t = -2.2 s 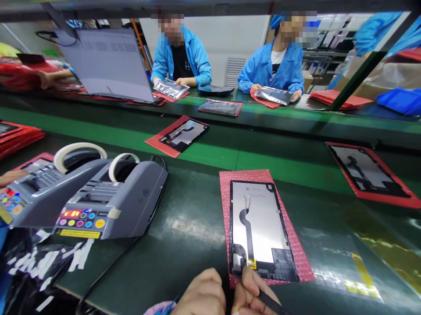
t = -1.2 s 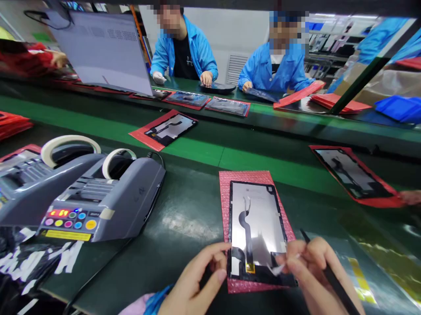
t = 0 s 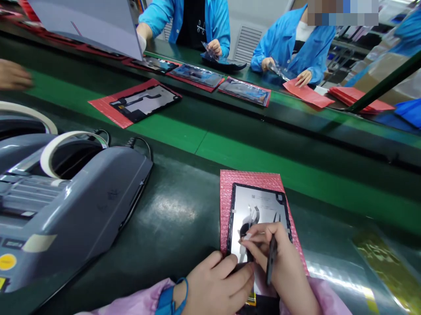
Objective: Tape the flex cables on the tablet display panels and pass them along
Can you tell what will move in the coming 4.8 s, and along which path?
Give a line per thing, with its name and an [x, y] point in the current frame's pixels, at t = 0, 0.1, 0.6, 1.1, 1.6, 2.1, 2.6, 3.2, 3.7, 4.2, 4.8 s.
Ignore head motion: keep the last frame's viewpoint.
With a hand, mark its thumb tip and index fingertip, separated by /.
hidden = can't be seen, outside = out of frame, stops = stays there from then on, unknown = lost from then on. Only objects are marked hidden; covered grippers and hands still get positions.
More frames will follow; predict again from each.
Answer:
tablet display panel: [261, 241] [261, 241] [261, 241] [261, 241] [261, 241] [261, 241] [266, 246] [287, 142] stops
pink bubble-wrap sleeve: [261, 238] [261, 238] [261, 238] [261, 238] [261, 238] [261, 238] [263, 243] [285, 147] stops
black tweezers: [272, 249] [272, 250] [270, 252] [270, 250] [266, 274] [276, 259] [306, 225] [347, 155] outside outside outside
left hand: [248, 284]/[254, 279] [249, 284]/[254, 279] [248, 271]/[250, 277] [248, 271]/[252, 274] [248, 276]/[252, 274] [244, 276]/[251, 272] [233, 278]/[242, 240] [237, 271]/[246, 269] [237, 273]/[250, 264] outside outside/[380, 297]
right hand: [245, 241]/[263, 243] [247, 240]/[263, 243] [249, 239]/[261, 243] [248, 237]/[261, 243] [260, 268]/[249, 269] [270, 245]/[266, 251] [279, 220]/[303, 220] [328, 146]/[344, 149] outside/[412, 307] outside/[408, 314] [397, 297]/[397, 312]

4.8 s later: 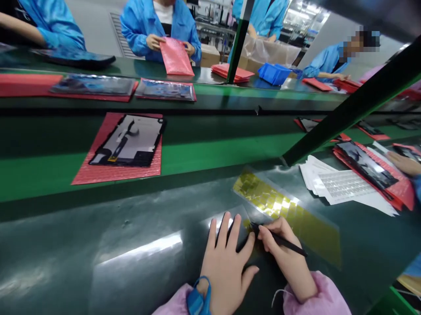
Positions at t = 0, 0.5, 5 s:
left hand: [258, 266]/[255, 233] [262, 267]/[257, 233] [34, 266]/[75, 220]

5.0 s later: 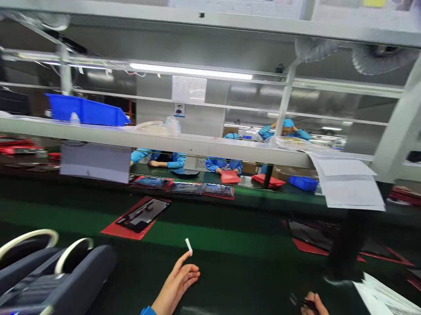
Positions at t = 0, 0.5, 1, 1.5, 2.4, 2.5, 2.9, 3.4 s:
black tweezers: hidden [302, 287] [302, 290] [305, 298] [303, 235] [303, 234] [281, 239] outside
tablet display panel: [310, 235] [310, 235] [310, 235] [310, 235] [279, 230] [278, 231] [253, 220] [192, 276]
pink bubble-wrap sleeve: [312, 242] [312, 242] [312, 242] [312, 242] [274, 231] [273, 232] [246, 219] [185, 264]
white tape strip: [189, 246] [195, 247] [197, 255] [197, 258] [178, 247] [180, 248] [184, 246] [172, 257]
left hand: [191, 267]/[195, 256] [192, 262]/[196, 252] [192, 269]/[196, 264] [194, 278]/[197, 267] [190, 270]/[181, 250] [191, 272]/[182, 252] [196, 272]/[185, 256] [197, 276]/[178, 260]

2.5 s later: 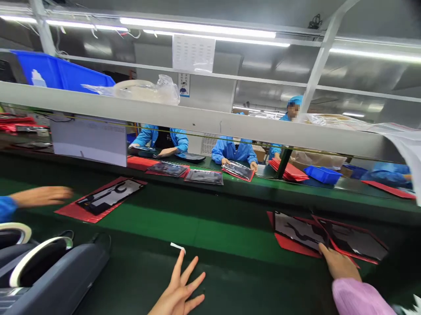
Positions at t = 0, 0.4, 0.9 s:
black tweezers: [324, 234] [300, 240] outside
tablet display panel: [300, 233] [271, 220] outside
pink bubble-wrap sleeve: [298, 238] [267, 224] outside
white tape strip: [178, 247] [183, 244] [168, 259]
left hand: [191, 281]/[180, 249] [197, 282]/[185, 252] [197, 292]/[176, 259]
right hand: [329, 258]/[320, 253] [296, 239]/[295, 240] outside

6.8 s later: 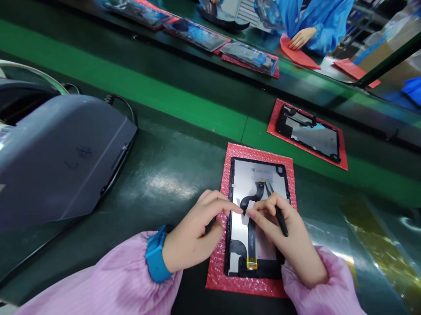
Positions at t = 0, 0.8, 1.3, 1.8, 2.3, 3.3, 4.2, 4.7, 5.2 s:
black tweezers: [277, 210] [278, 186] [288, 131] [399, 159] outside [414, 298] outside outside outside
tablet display panel: [309, 134] [309, 134] [283, 118] [270, 150] [286, 243] [269, 218] stops
pink bubble-wrap sleeve: [308, 136] [308, 136] [281, 121] [272, 160] [282, 249] [267, 222] stops
left hand: [216, 220]/[244, 217] [229, 229]/[244, 224] [225, 221]/[242, 220] [215, 163]/[247, 177] [264, 242]/[246, 198] [328, 249]/[359, 257] [330, 254]/[365, 258] [306, 260]/[343, 270] [236, 280]/[273, 277]
right hand: [252, 210]/[274, 219] [248, 189]/[271, 188] [288, 145]/[281, 143] [339, 157]/[378, 173] outside/[413, 249] [384, 264]/[375, 277] [390, 267]/[387, 285] [359, 296]/outside unknown

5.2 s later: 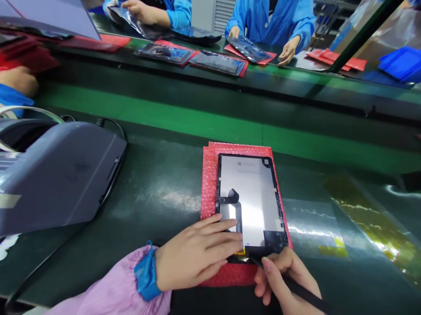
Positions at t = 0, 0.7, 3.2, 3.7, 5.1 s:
black tweezers: [326, 288] [289, 283] hidden [326, 248] [253, 212]
white tape strip: hidden hidden hidden [289, 240] [233, 196]
left hand: [223, 262]/[253, 253] [222, 257]/[242, 255] unknown

